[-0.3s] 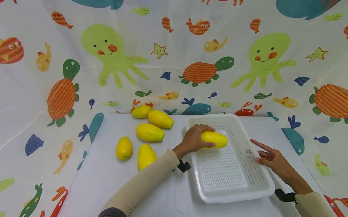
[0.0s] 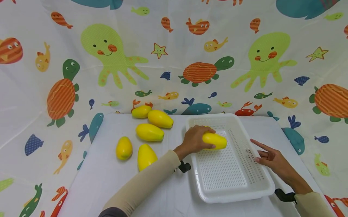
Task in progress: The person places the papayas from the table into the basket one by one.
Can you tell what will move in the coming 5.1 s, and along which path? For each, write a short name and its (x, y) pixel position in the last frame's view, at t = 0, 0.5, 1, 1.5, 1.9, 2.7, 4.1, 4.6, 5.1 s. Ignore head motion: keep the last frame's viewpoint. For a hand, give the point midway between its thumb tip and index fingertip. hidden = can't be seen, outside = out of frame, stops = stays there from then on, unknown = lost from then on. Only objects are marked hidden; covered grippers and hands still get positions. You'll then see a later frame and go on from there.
long yellow papaya: (212, 141) (211, 145) (210, 150) (210, 146) stops
left hand: (212, 140) (212, 144) (211, 145) (215, 142) (213, 140) (187, 136) (152, 151) (150, 153) (153, 158)

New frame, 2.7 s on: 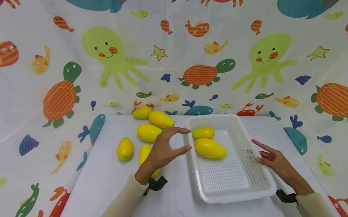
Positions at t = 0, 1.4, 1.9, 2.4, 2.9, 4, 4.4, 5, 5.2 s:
large plump yellow papaya: (149, 161) (149, 161) (148, 162) (150, 167) (156, 165) (174, 158) (181, 157) (196, 156) (201, 156)
left hand: (187, 139) (152, 153) (150, 156) (153, 161) (159, 160) (177, 156) (184, 156) (200, 156) (205, 156)

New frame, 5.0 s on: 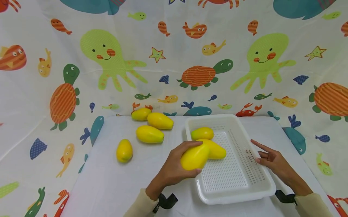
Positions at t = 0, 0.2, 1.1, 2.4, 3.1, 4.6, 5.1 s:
large plump yellow papaya: (195, 157) (200, 157) (213, 158) (223, 166) (224, 169) (234, 181) (234, 181)
left hand: (199, 157) (204, 157) (218, 159) (228, 168) (227, 171) (222, 165) (208, 155)

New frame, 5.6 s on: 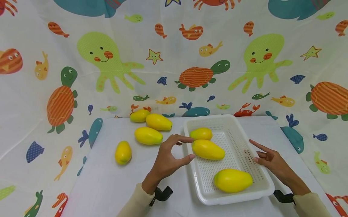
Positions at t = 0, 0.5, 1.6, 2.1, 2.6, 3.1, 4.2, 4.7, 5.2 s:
small yellow papaya: (123, 153) (123, 153) (123, 153) (123, 153) (123, 153) (124, 152) (125, 149) (135, 145) (146, 142)
left hand: (190, 148) (176, 144) (142, 137) (131, 136) (126, 139) (127, 144) (127, 144) (137, 140) (148, 138)

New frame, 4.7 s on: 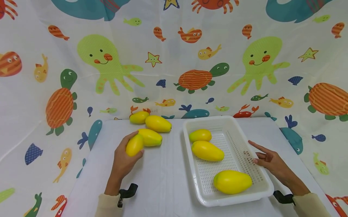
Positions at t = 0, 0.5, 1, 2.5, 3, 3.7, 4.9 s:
small yellow papaya: (134, 146) (145, 143) (163, 145) (206, 157) (213, 163) (215, 166) (213, 168)
left hand: (136, 141) (148, 140) (166, 142) (212, 156) (219, 162) (220, 167) (204, 154)

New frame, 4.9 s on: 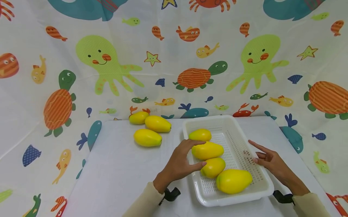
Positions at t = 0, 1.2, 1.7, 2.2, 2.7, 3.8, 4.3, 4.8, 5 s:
green-tipped yellow papaya: (148, 137) (148, 137) (148, 137) (148, 137) (153, 142) (173, 136) (182, 134) (191, 133) (195, 133)
left hand: (203, 153) (154, 132) (149, 132) (149, 137) (153, 142) (174, 136) (183, 134) (193, 134) (196, 134)

